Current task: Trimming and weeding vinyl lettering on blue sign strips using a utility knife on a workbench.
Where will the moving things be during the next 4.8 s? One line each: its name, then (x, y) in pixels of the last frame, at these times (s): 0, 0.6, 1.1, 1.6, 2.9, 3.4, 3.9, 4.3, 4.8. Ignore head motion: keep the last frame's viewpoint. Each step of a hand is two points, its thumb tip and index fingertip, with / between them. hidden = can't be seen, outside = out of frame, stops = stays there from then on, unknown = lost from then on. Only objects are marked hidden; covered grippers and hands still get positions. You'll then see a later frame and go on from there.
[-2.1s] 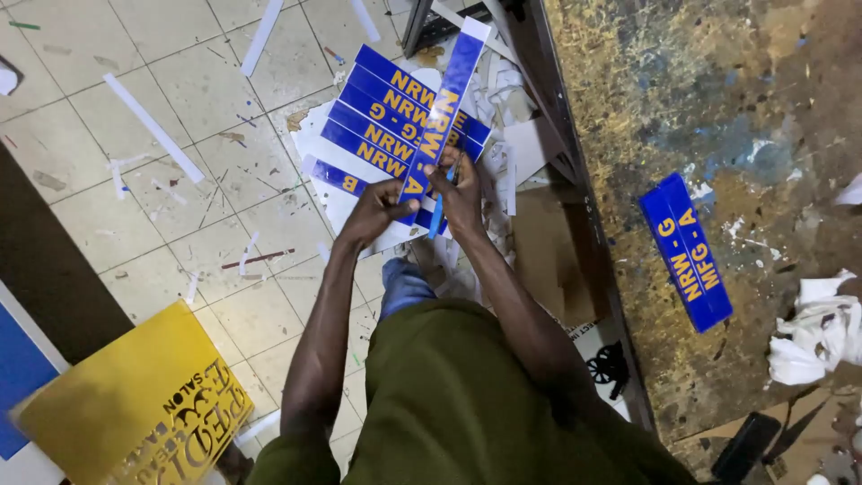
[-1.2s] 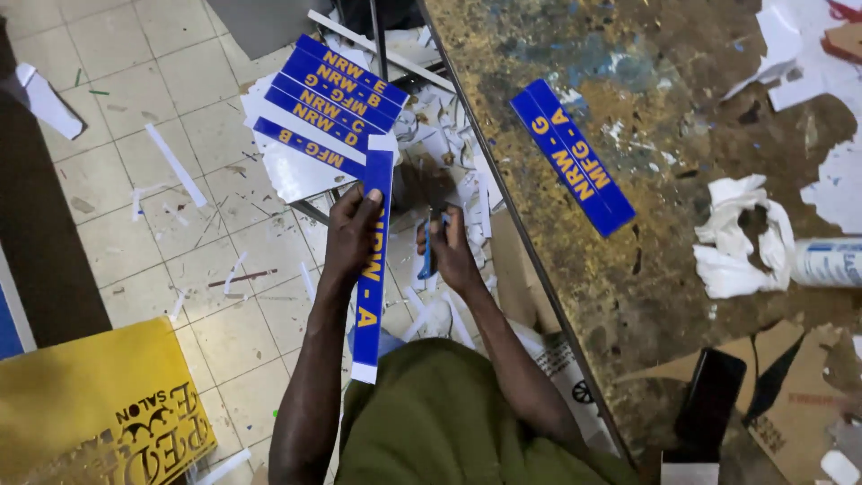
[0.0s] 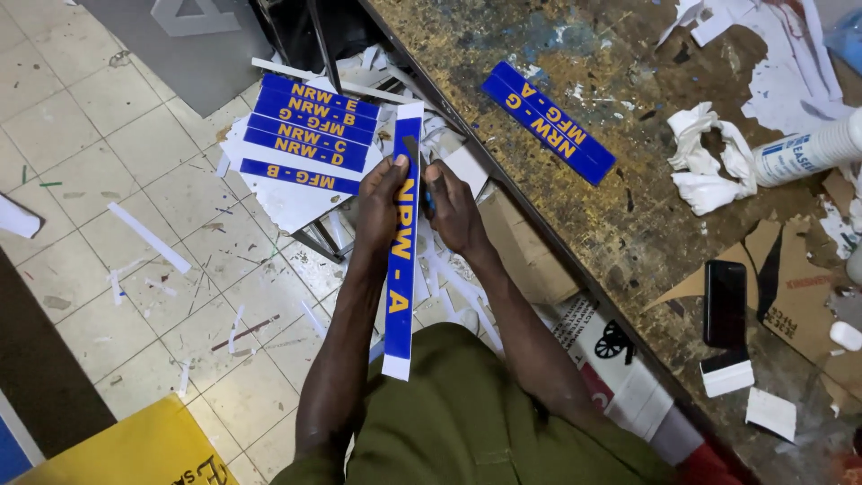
blue NRW - A sign strip with white back: (403, 240) (380, 199) (351, 194) (359, 198) (412, 222) (416, 232) (408, 223) (390, 212) (374, 211)
blue utility knife: (423, 183) (419, 243) (445, 290) (439, 243) (431, 188) (438, 177) (426, 209) (421, 242) (433, 273)
left hand: (407, 156)/(416, 176) (351, 137)/(366, 151) (312, 151)/(328, 155) (321, 147)/(334, 166) (403, 155)/(413, 173) (413, 153)/(423, 175) (392, 154)/(410, 170) (361, 154)/(380, 166) (342, 159)/(360, 165)
right hand: (434, 162)/(418, 193) (411, 217)/(405, 249) (438, 271)/(434, 293) (411, 252)/(423, 219) (438, 163)/(421, 181) (441, 150)/(406, 163) (420, 174)/(408, 214) (416, 216)/(400, 244) (423, 241)/(414, 274)

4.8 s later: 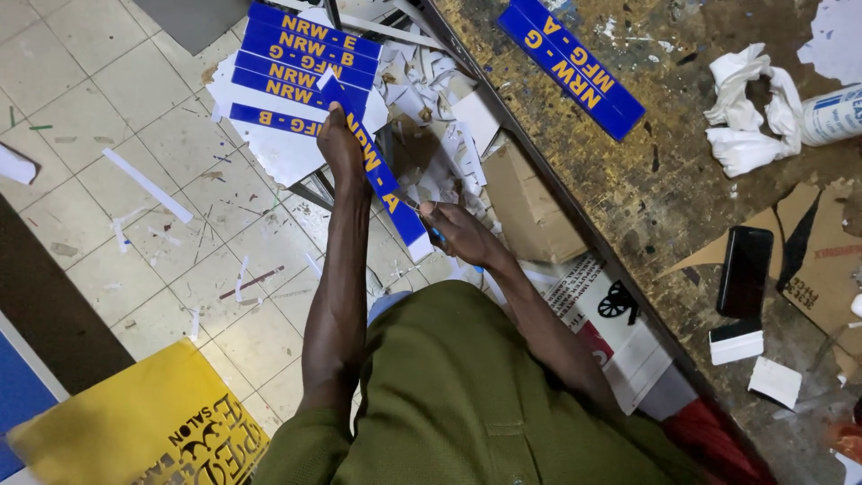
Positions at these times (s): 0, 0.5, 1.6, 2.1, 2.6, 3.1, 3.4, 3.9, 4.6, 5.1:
blue NRW - A sign strip with white back: (373, 163) (379, 168) (391, 165) (397, 158) (426, 193) (412, 186) (416, 183) (422, 180) (426, 180) (405, 171)
blue utility knife: (435, 233) (450, 244) (446, 211) (453, 178) (462, 108) (439, 143) (436, 156) (438, 161) (443, 178) (437, 212)
left hand: (337, 103)/(358, 111) (343, 110)/(362, 121) (360, 97)/(372, 97) (382, 92)/(390, 105) (432, 99)/(440, 102) (406, 90)/(416, 90) (408, 94)/(415, 94) (409, 91)/(417, 91) (410, 99)/(418, 102) (383, 104)/(390, 109)
right hand: (425, 199)/(415, 233) (436, 214)/(445, 252) (415, 198)/(413, 173) (460, 151)/(439, 160) (470, 86)/(457, 104) (448, 116)/(432, 147) (447, 129)/(429, 158) (446, 131)/(426, 159) (443, 142)/(418, 171) (433, 168)/(406, 200)

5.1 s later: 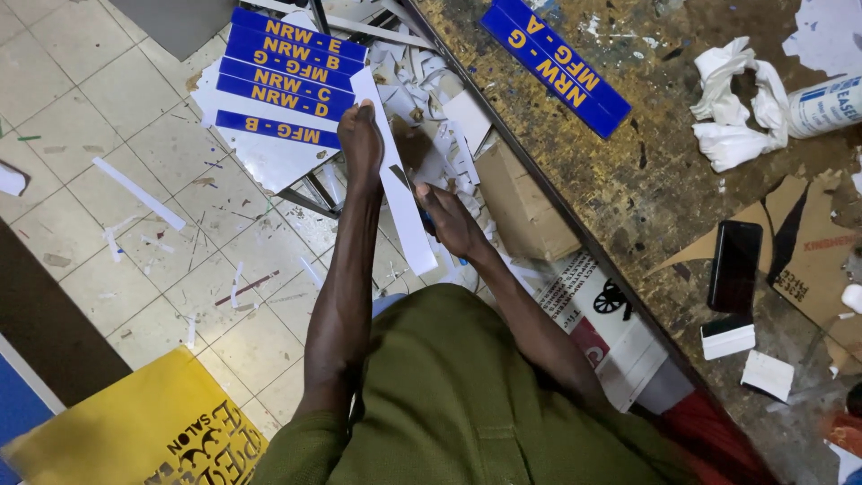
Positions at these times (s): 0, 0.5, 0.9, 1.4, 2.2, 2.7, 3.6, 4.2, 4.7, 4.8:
blue NRW - A sign strip with white back: (393, 172) (366, 164) (370, 168) (365, 171) (361, 162) (354, 156) (304, 163) (310, 190) (313, 184) (314, 184)
blue utility knife: (424, 214) (431, 241) (436, 246) (437, 256) (446, 214) (442, 216) (470, 196) (457, 199) stops
left hand: (368, 106)/(376, 111) (340, 104)/(350, 115) (342, 111)/(352, 119) (333, 121)/(345, 125) (315, 104)/(320, 104) (306, 102)/(310, 103) (425, 180)/(427, 183) (425, 202)/(429, 193) (424, 194)/(428, 191) (425, 194)/(429, 191)
right hand: (418, 170)/(393, 203) (420, 212)/(418, 245) (422, 215)/(422, 249) (422, 225)/(427, 260) (417, 208)/(416, 195) (412, 216)/(407, 196) (435, 190)/(435, 177) (461, 175)/(447, 193) (457, 175)/(453, 204) (459, 174)/(454, 201)

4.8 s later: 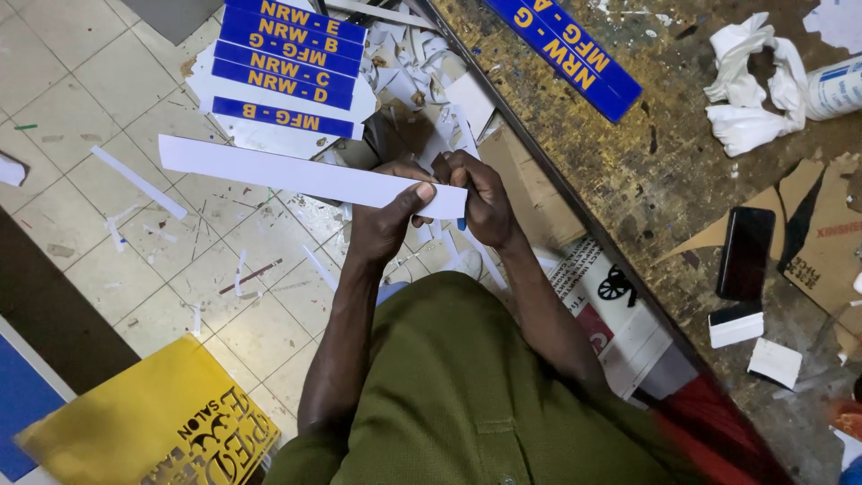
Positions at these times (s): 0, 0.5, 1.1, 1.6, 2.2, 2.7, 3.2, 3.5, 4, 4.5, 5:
blue NRW - A sign strip with white back: (314, 178) (322, 177) (328, 175) (333, 176) (329, 162) (335, 155) (309, 154) (305, 156) (316, 173) (393, 161) (357, 137)
blue utility knife: (457, 194) (458, 193) (458, 191) (461, 186) (458, 199) (463, 197) (489, 189) (485, 175) (486, 189) (515, 183) (522, 195)
left hand: (428, 188)/(432, 184) (432, 185)/(437, 183) (433, 173)/(439, 175) (443, 169)/(445, 171) (440, 145)/(442, 152) (450, 137)/(450, 150) (423, 114)/(417, 127) (414, 118)/(409, 132) (444, 139)/(441, 145) (401, 146)/(445, 140) (428, 165)/(423, 132)
right hand: (462, 167)/(458, 194) (461, 168)/(460, 195) (460, 168)/(456, 196) (461, 168)/(463, 185) (459, 173)/(441, 190) (470, 167)/(454, 181) (497, 169)/(468, 143) (472, 187)/(495, 153) (450, 176)/(459, 161) (485, 166)/(484, 163) (497, 174)/(488, 166)

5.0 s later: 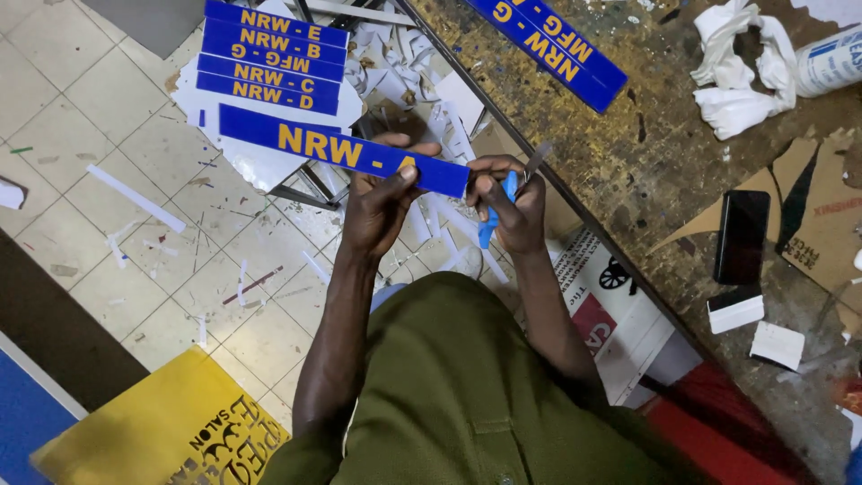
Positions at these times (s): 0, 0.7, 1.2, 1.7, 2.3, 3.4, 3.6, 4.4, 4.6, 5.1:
blue NRW - A sign strip with white back: (337, 148) (340, 137) (357, 149) (362, 136) (405, 164) (396, 113) (402, 110) (356, 91) (352, 91) (373, 92)
blue utility knife: (506, 197) (493, 200) (499, 200) (487, 190) (470, 122) (424, 121) (421, 111) (406, 213) (425, 228) (437, 197)
left hand: (410, 172)/(404, 139) (335, 119)/(325, 96) (291, 132)/(337, 107) (308, 139)/(333, 119) (337, 225)/(397, 237) (393, 147)/(405, 173) (399, 150)/(411, 176) (354, 119)/(374, 139) (354, 117)/(370, 137) (356, 122)/(409, 116)
right hand: (480, 177)/(471, 169) (465, 182)/(470, 170) (472, 184)/(480, 174) (469, 164)/(471, 142) (440, 92)/(456, 94) (434, 71)/(417, 99) (428, 69)/(414, 97) (406, 191)/(402, 215) (425, 204)/(412, 213) (407, 189)/(408, 175)

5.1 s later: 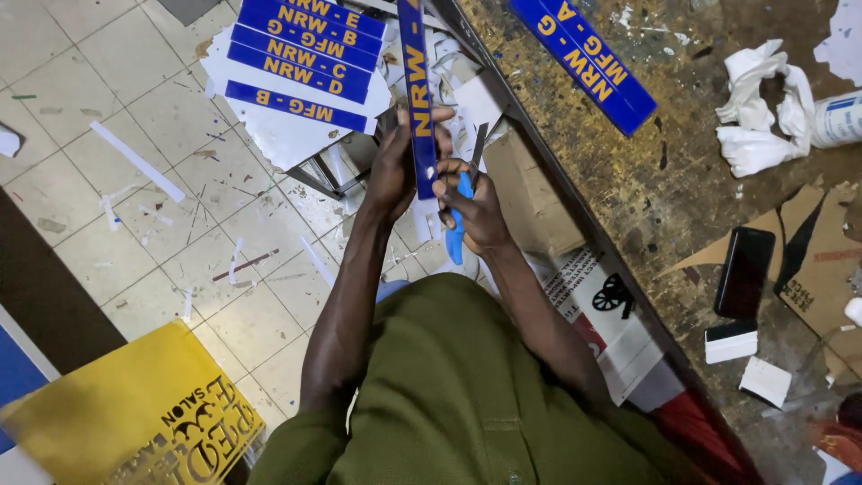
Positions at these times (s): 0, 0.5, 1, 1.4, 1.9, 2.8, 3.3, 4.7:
blue NRW - A sign strip with white back: (418, 86) (413, 105) (421, 110) (433, 111) (410, 105) (406, 113) (396, 110) (349, 128)
blue utility knife: (463, 197) (457, 168) (440, 134) (449, 129) (435, 174) (438, 206) (441, 226) (482, 172)
left hand: (400, 112)/(450, 114) (408, 121)/(438, 118) (415, 124)/(449, 140) (430, 132)/(450, 164) (408, 123)/(436, 143) (405, 125)/(429, 134) (397, 111)/(411, 115) (430, 154)/(419, 125)
right hand: (436, 185)/(436, 172) (474, 135)/(448, 146) (450, 114)/(449, 119) (463, 105)/(461, 118) (447, 154)/(451, 160) (440, 188)/(443, 196) (442, 205)/(445, 212) (462, 182)/(478, 157)

